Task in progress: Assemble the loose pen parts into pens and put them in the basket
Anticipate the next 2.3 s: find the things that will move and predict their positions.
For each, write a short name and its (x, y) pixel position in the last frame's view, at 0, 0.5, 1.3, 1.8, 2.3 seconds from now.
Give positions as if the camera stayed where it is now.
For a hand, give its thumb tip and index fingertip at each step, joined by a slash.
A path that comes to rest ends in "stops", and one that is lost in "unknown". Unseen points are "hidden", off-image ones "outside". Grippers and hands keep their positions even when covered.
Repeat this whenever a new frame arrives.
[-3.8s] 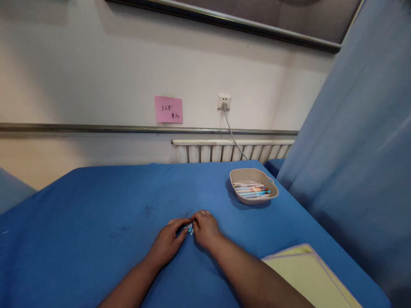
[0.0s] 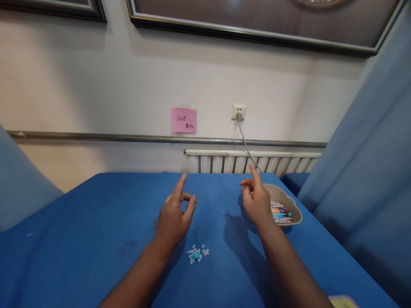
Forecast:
beige plastic basket: (275, 206) (266, 204) (217, 210) (197, 218) (199, 217)
bunch of pastel pens: (278, 213) (264, 208) (217, 212) (198, 218) (198, 232)
left hand: (194, 198)/(185, 176) (208, 271)/(201, 285) (182, 229)/(180, 216) (178, 227)/(183, 225) (175, 227)/(181, 225)
right hand: (248, 188)/(251, 166) (284, 202)/(289, 191) (233, 222)/(234, 215) (218, 227)/(219, 218) (220, 239)/(227, 214)

